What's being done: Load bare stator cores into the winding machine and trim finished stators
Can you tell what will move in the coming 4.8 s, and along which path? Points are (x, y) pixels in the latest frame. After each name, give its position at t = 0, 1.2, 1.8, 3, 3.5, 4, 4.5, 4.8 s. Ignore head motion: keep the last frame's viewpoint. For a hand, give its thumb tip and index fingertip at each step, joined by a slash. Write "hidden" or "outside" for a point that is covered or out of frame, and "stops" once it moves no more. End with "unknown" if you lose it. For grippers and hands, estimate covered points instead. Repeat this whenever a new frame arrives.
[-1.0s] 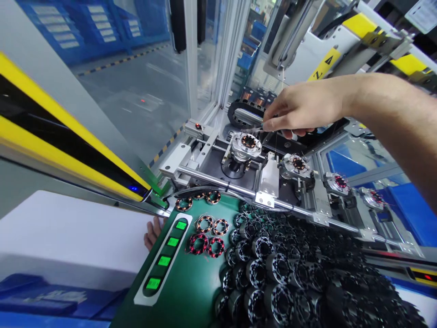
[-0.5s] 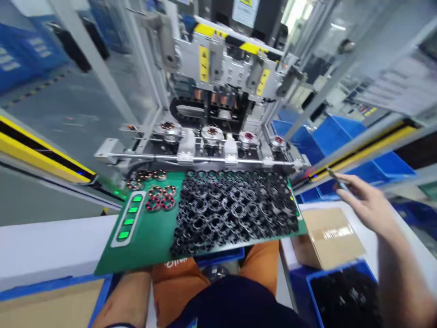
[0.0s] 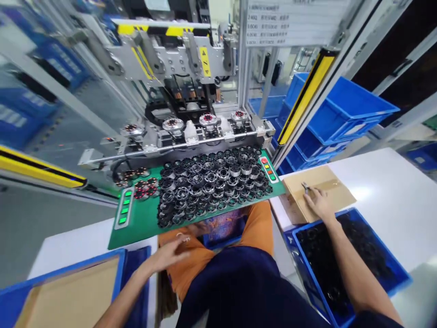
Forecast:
copper-wound stator: (173, 123) hidden (130, 200) hidden hidden hidden hidden hidden
red-wound stator: (208, 118) (208, 118) (208, 118) (209, 117) (193, 91) (120, 223) (125, 220) (128, 219)
red-wound stator: (239, 115) (239, 115) (239, 115) (239, 114) (233, 87) hidden hidden hidden
left hand: (193, 249)/(191, 237) (142, 135)/(134, 131) unknown

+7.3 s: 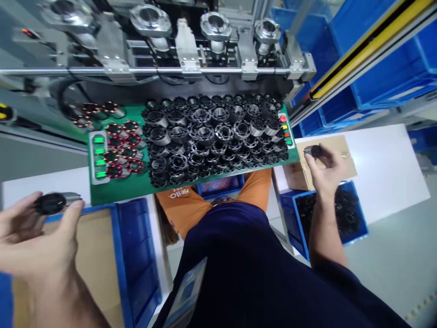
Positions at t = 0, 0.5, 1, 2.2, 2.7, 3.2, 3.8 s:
bare black and steel stator core: hidden hidden outside (213, 13) (215, 14) (217, 14) (216, 23)
bare black and steel stator core: (313, 151) (302, 154) (292, 1) hidden hidden (272, 14) (269, 28)
right hand: (304, 156)/(317, 145) (295, 156)/(303, 149) (285, 12)/outside unknown

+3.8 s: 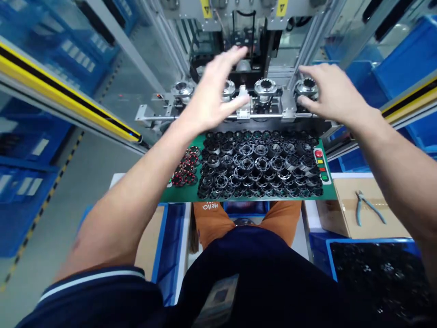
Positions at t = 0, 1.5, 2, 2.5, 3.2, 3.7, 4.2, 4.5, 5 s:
bare black and steel stator core: hidden hidden (153, 203) (153, 199) (119, 129) (171, 74) (176, 79) (180, 87) (181, 87)
bare black and steel stator core: hidden (350, 196) (338, 194) (347, 194) (341, 122) (223, 74) (221, 78) (220, 84) (221, 86)
right hand: (298, 101)/(303, 103) (340, 199)/(353, 190) (330, 198)/(345, 191) (336, 196)/(351, 187) (325, 134)/(346, 109) (218, 85)/(221, 71) (217, 86)/(225, 72) (222, 94)/(220, 77) (218, 103)/(216, 78)

